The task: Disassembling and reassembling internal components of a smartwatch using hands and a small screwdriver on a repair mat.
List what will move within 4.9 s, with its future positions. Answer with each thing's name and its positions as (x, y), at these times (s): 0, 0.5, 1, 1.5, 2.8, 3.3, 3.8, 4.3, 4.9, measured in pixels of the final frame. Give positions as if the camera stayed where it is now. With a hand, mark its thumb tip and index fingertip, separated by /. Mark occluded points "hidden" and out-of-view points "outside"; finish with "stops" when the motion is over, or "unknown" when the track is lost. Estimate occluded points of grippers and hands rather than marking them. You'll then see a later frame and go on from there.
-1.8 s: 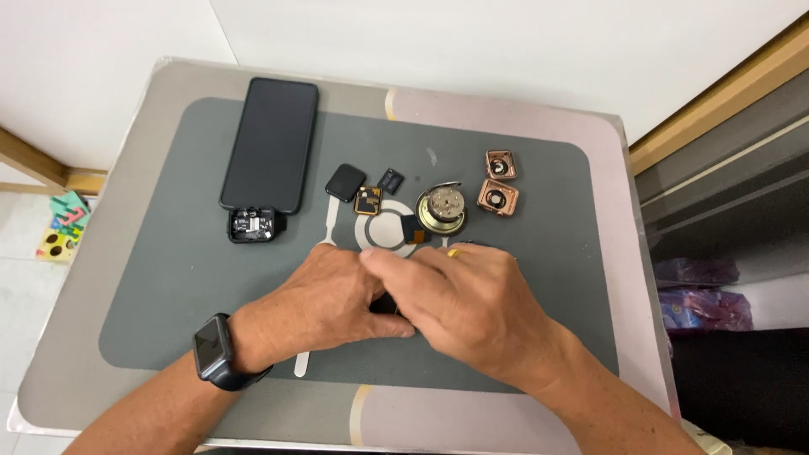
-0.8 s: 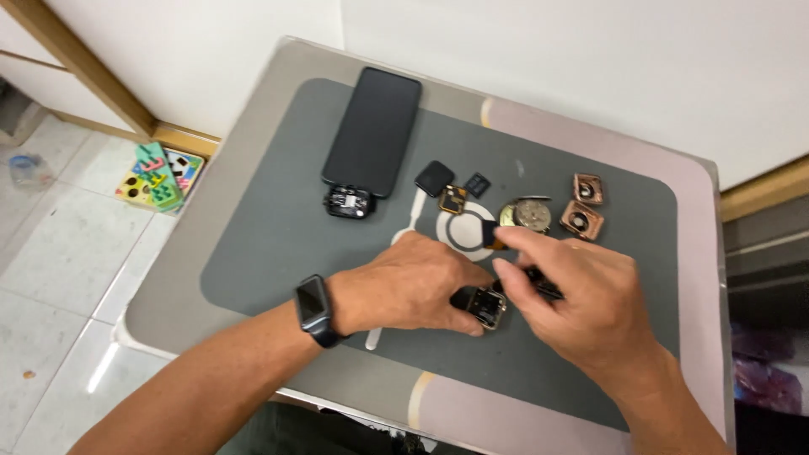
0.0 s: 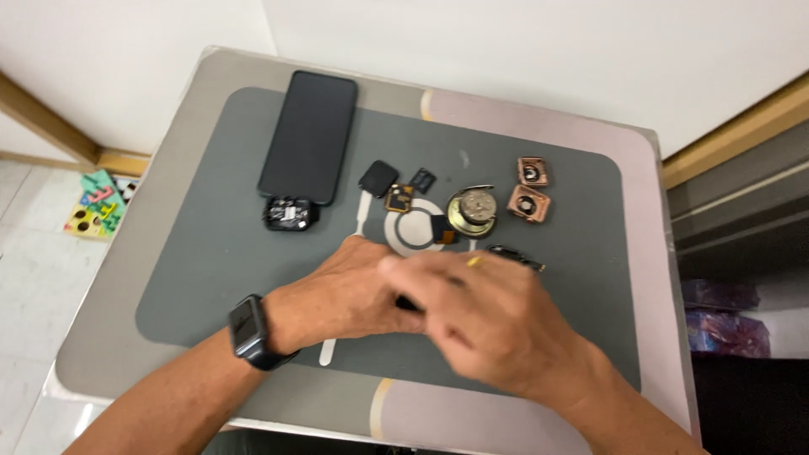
open smartwatch case with metal rim: (410, 303) (411, 301) (412, 300) (413, 300) hidden hidden hidden (429, 310) (425, 290)
left hand: (431, 319)/(393, 296) (429, 322)/(397, 302) (435, 323)/(408, 298) (439, 311)/(405, 297) (432, 329)/(396, 302) (417, 320)/(377, 302) (409, 314)/(374, 295) (423, 332)/(426, 291) (415, 309)/(404, 283)
right hand: (451, 288)/(393, 267) (448, 275)/(402, 278) (464, 274)/(415, 247) (472, 266)/(432, 248) (459, 284)/(411, 256) (458, 282)/(407, 268) (446, 294)/(396, 269) (442, 271)/(427, 243) (415, 246)/(406, 248)

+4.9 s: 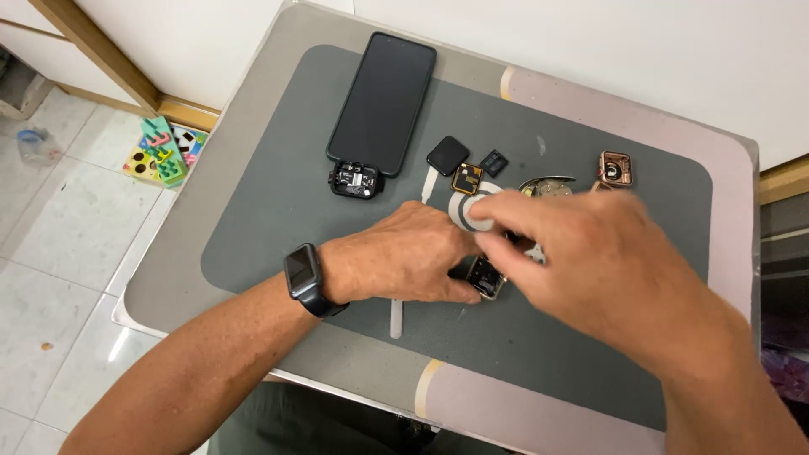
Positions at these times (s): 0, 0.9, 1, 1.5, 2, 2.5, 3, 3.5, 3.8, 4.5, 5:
left hand: (473, 294)/(464, 266) (475, 290)/(466, 268) (474, 291)/(495, 269) (483, 298)/(495, 264) (480, 296)/(501, 265) (482, 296)/(498, 268) (484, 295)/(495, 269) (486, 298)/(498, 261) stops
right hand: (496, 229)/(485, 230) (508, 224)/(469, 204) (510, 210)/(515, 238) (545, 242)/(520, 223) (549, 258)/(546, 229) (561, 271)/(535, 225) (564, 260)/(542, 221) (567, 254)/(567, 248) (559, 271)/(570, 273) (557, 247)/(554, 226) (567, 281)/(541, 228)

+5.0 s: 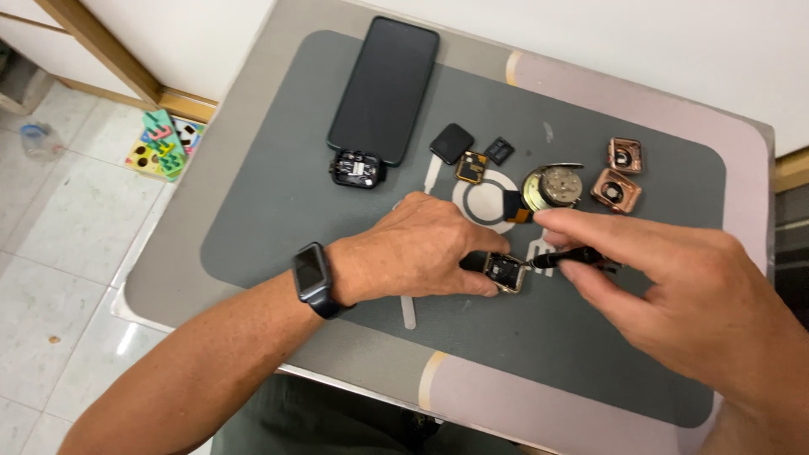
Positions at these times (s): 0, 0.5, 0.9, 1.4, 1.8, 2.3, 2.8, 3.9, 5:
small black screwdriver: (564, 258) (560, 260) (562, 253) (562, 253) (564, 255) (562, 255) (558, 253) (586, 272) (599, 262)
right hand: (574, 271)/(546, 216) (570, 237)/(566, 243) (569, 263)/(529, 208) (575, 267)/(527, 223) (565, 261)/(536, 216) (558, 231)/(547, 213) (574, 249)/(531, 198) (550, 245)/(527, 219) (560, 245)/(542, 220)

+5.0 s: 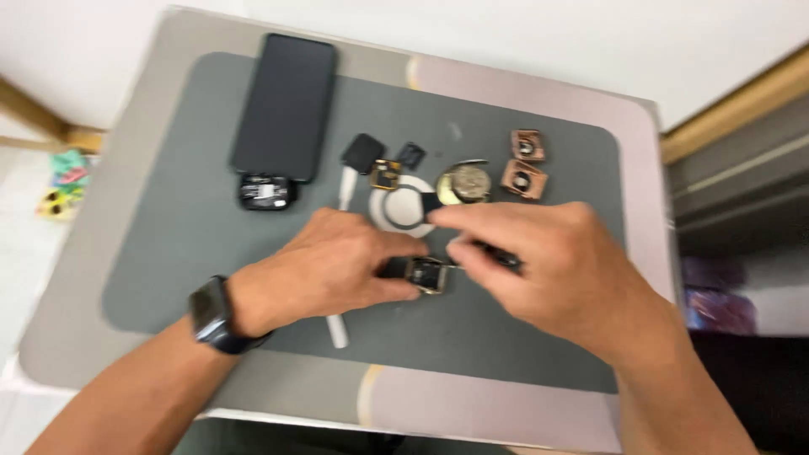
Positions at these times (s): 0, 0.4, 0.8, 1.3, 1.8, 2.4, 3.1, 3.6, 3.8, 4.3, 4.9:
small black screwdriver: (496, 255) (473, 253) (469, 254) (468, 251) (475, 254) (487, 260) (470, 256) (468, 251) (469, 254) (468, 254) (477, 257)
right hand: (461, 243)/(439, 222) (466, 251)/(442, 216) (465, 241)/(455, 215) (469, 246)/(447, 209) (447, 233)/(444, 225) (452, 228)/(443, 228) (456, 234)/(449, 237) (472, 240)/(426, 210) (455, 238)/(443, 216) (462, 256)/(421, 214) (470, 262)/(415, 219)

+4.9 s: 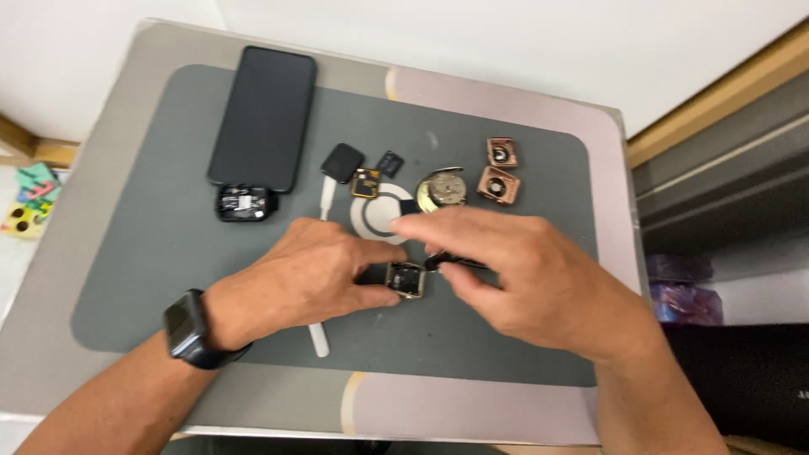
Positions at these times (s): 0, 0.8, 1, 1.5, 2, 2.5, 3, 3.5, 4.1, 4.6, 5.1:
small black screwdriver: (455, 259) (460, 256) (444, 257) (459, 254) (452, 257) (446, 260) (439, 263) hidden hidden (439, 260) (434, 261)
left hand: (391, 295)/(400, 265) (386, 292)/(391, 271) (389, 296)/(392, 274) (380, 298)/(385, 272) (376, 300)/(397, 263) (383, 299)/(391, 267) (388, 298)/(393, 268) (376, 299)/(394, 261) (375, 297)/(399, 262) (385, 295)/(394, 262) (385, 298)/(390, 268)
right hand: (449, 265)/(394, 225) (437, 250)/(427, 220) (450, 263)/(406, 216) (435, 245)/(412, 213) (429, 261)/(396, 238) (432, 248)/(405, 212) (426, 260)/(403, 240) (435, 245)/(395, 197) (433, 230)/(416, 220) (426, 241)/(401, 223) (431, 240)/(405, 210)

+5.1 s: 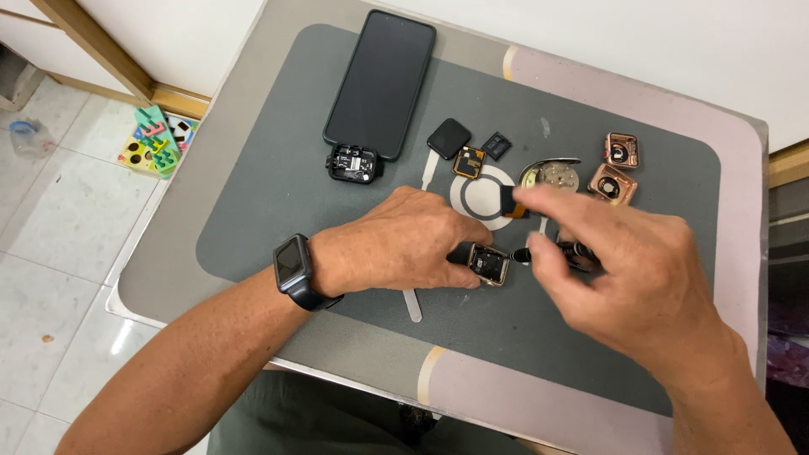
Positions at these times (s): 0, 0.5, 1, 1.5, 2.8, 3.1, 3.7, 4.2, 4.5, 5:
small black screwdriver: (547, 253) (551, 248) (559, 251) (578, 248) (557, 253) (559, 252) (555, 247) (552, 243) (547, 246) (540, 251)
right hand: (546, 231)/(528, 195) (545, 241)/(530, 187) (544, 261)/(520, 200) (538, 229)/(581, 252) (537, 245)/(523, 208) (528, 244)/(515, 201) (529, 249)/(519, 199) (548, 247)/(548, 164) (537, 236)/(538, 177) (550, 265)/(518, 194)

